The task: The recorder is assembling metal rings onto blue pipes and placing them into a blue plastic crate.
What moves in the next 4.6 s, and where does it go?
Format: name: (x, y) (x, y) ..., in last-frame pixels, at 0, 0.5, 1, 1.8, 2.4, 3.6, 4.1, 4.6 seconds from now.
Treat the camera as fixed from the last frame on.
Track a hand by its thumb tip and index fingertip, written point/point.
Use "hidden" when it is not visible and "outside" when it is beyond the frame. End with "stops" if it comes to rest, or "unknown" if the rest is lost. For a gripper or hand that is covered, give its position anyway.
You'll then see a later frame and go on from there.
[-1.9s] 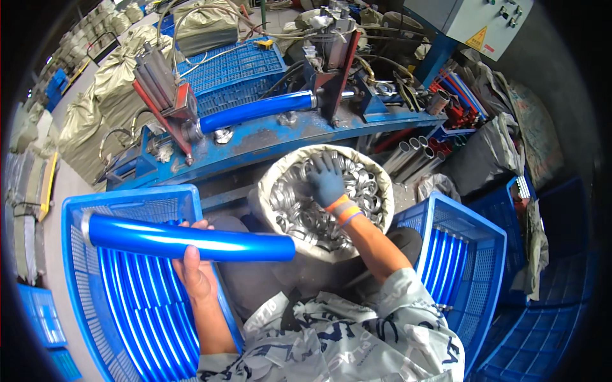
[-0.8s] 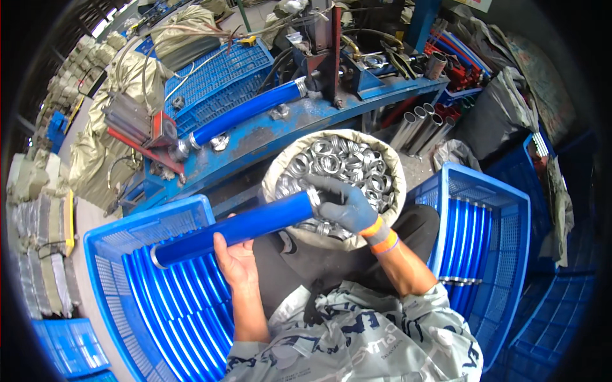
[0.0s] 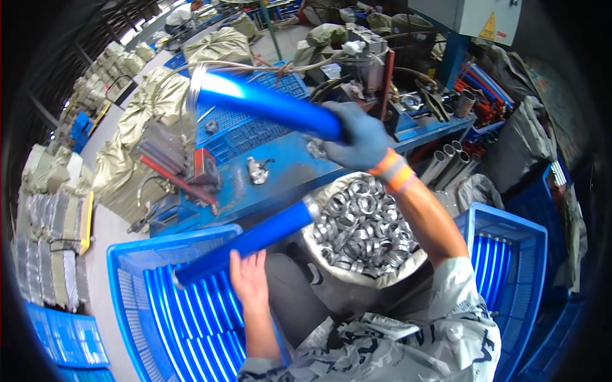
shiny blue pipe: (273, 105) (543, 196) (478, 333) (479, 350) hidden hidden hidden hidden
shiny blue pipe: (247, 244) (294, 144) stops
shiny blue pipe: hidden hidden hidden hidden (265, 352) (282, 252) (325, 260) (324, 284)
silver metal ring: (312, 207) (354, 124) hidden hidden hidden (365, 135) stops
silver metal ring: hidden hidden hidden hidden hidden hidden (392, 246) (390, 264)
left hand: (232, 254)/(241, 240) (289, 137)/(294, 143) (252, 127)/(260, 129) (234, 293)/(231, 292) (276, 364)/(266, 362) (287, 289)/(263, 267) (311, 292)/(300, 263) (309, 303)/(307, 277)
right hand: (332, 140)/(328, 107) (519, 258)/(540, 236) (469, 345)/(477, 340) (489, 328)/(495, 324) (383, 251)/(377, 229) (407, 253)/(405, 246) (398, 247)/(387, 247) (393, 278)/(390, 252)

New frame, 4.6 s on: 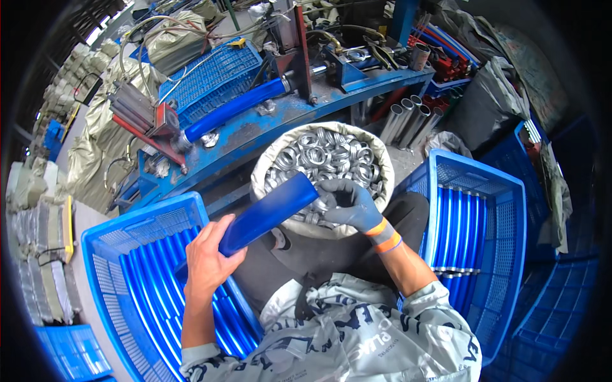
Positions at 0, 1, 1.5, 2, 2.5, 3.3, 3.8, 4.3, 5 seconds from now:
shiny blue pipe: (234, 107) (234, 107) (234, 107) (234, 107) (234, 107) (204, 96) (473, 94) (469, 285) (469, 299)
shiny blue pipe: (253, 224) (247, 211) (227, 225) (232, 223) (226, 215) (191, 194) (223, 109) (234, 108) (234, 108)
silver metal ring: (286, 84) (286, 84) (286, 84) (286, 84) (286, 84) (268, 74) (443, 201) hidden hidden
silver metal ring: (324, 201) (271, 170) (144, 235) (149, 239) (149, 228) (119, 218) (171, 138) hidden hidden
silver metal ring: hidden (361, 173) (341, 190) (312, 198) (294, 182) (240, 147) (272, 78) hidden hidden
left hand: (242, 247)/(234, 217) (243, 252)/(226, 227) (203, 234)/(210, 217) (215, 231)/(222, 217) (213, 222)/(219, 210) (188, 208)/(194, 200) (223, 103)/(229, 111) (213, 110)/(222, 113) (203, 265)/(206, 265)
right hand: (329, 215)/(323, 188) (347, 176)/(348, 168) (329, 203)/(327, 174) (316, 203)/(313, 176) (302, 197)/(296, 168) (235, 89)/(223, 74) (460, 169)/(478, 138) (453, 310)/(466, 304) (468, 294)/(470, 291)

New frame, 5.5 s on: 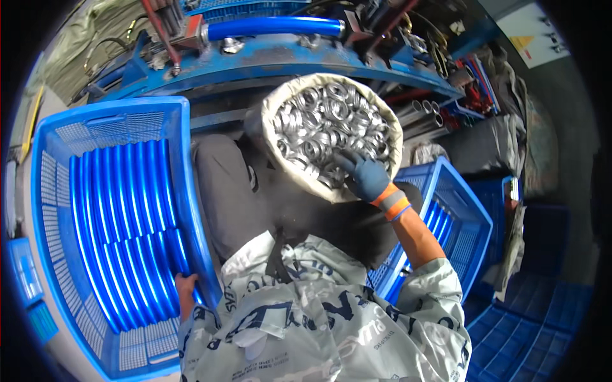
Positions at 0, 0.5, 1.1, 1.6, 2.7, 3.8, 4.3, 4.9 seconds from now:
shiny blue pipe: (274, 25) (274, 25) (274, 25) (274, 25) (274, 25) (520, 99) (485, 223) (444, 290)
shiny blue pipe: (180, 263) (233, 164) (260, 179) (224, 171) (241, 165) (273, 58) (259, 28) (274, 42)
silver metal ring: (205, 32) (205, 32) (205, 32) (205, 32) (205, 32) (582, 114) (534, 215) (461, 270)
silver metal ring: (341, 29) (341, 29) (341, 29) (341, 29) (341, 29) (445, 90) (428, 232) hidden
silver metal ring: hidden (346, 160) (350, 166) (84, 158) (119, 174) (171, 58) (184, 37) (204, 46)
silver metal ring: hidden (369, 183) (379, 195) (368, 173) (360, 153) (385, 55) (341, 21) (346, 38)
left hand: (194, 276)/(185, 270) (207, 194)/(202, 160) (235, 201)/(246, 163) (197, 172)/(199, 147) (214, 169)/(216, 150) (262, 58)/(257, 56) (258, 19)/(258, 33) (266, 33)/(272, 42)
right hand: (351, 179)/(335, 156) (365, 162)/(337, 149) (350, 188)/(347, 148) (356, 167)/(344, 163) (341, 172)/(342, 146) (463, 97)/(479, 91) (458, 228)/(468, 225) (419, 300)/(431, 294)

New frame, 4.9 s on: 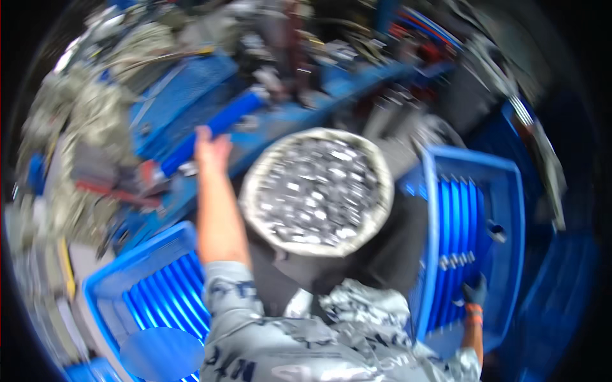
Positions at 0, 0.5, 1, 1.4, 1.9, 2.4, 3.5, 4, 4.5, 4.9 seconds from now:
shiny blue pipe: (486, 263) (424, 288) (439, 288) hidden hidden hidden hidden hidden hidden hidden
shiny blue pipe: (211, 131) (194, 125) stops
shiny blue pipe: hidden hidden hidden (253, 343) (247, 335) (193, 266) (251, 283) (254, 258) (209, 302) (228, 280)
silver metal ring: (160, 172) hidden hidden hidden (146, 174) stops
silver metal ring: (261, 95) hidden hidden hidden hidden (248, 90) stops
silver metal ring: hidden hidden hidden hidden hidden (312, 199) (325, 234) (298, 214) (117, 321) (154, 325)
silver metal ring: hidden hidden hidden hidden hidden (339, 199) (345, 251) (341, 241) (340, 226) (340, 233)
left hand: (199, 128)/(211, 128) (154, 143)/(157, 143) (216, 316)/(219, 314) (277, 344)/(263, 348) (269, 346)/(255, 349) (210, 301)/(186, 290) (237, 308)/(228, 277) (242, 294)/(224, 268) (192, 308)/(196, 283) (208, 296)/(206, 269)
right hand: (466, 281)/(477, 269) (415, 308)/(422, 300) (453, 247)/(456, 243) (352, 186)/(346, 164) (335, 188)/(329, 175) (332, 201)/(315, 190) (333, 260)/(319, 208) (329, 233)/(317, 207) (317, 215)/(304, 211) (323, 213)/(322, 204)

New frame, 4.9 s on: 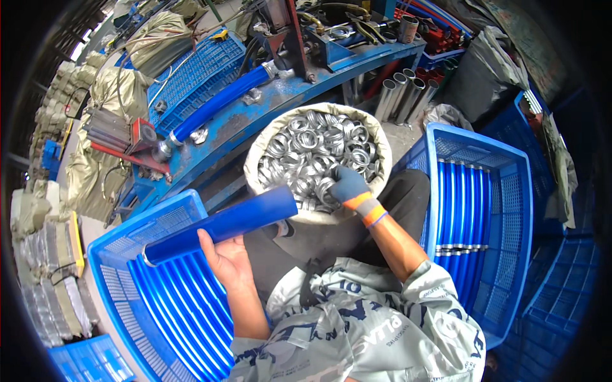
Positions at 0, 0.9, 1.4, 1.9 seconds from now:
shiny blue pipe: (222, 226) (224, 227) (221, 211) (194, 234)
silver metal ring: (146, 255) (143, 269) (165, 249) (148, 277)
silver metal ring: (335, 198) (328, 211) (332, 182) hidden
silver metal ring: (330, 186) (301, 189) (273, 178) (238, 192)
left hand: (199, 235)/(205, 215) (211, 236)/(211, 219) (198, 224)/(210, 206) (176, 254)/(184, 239)
right hand: (326, 185)/(327, 177) (303, 213)/(299, 167) (330, 186)/(326, 172) (240, 87)/(231, 78)

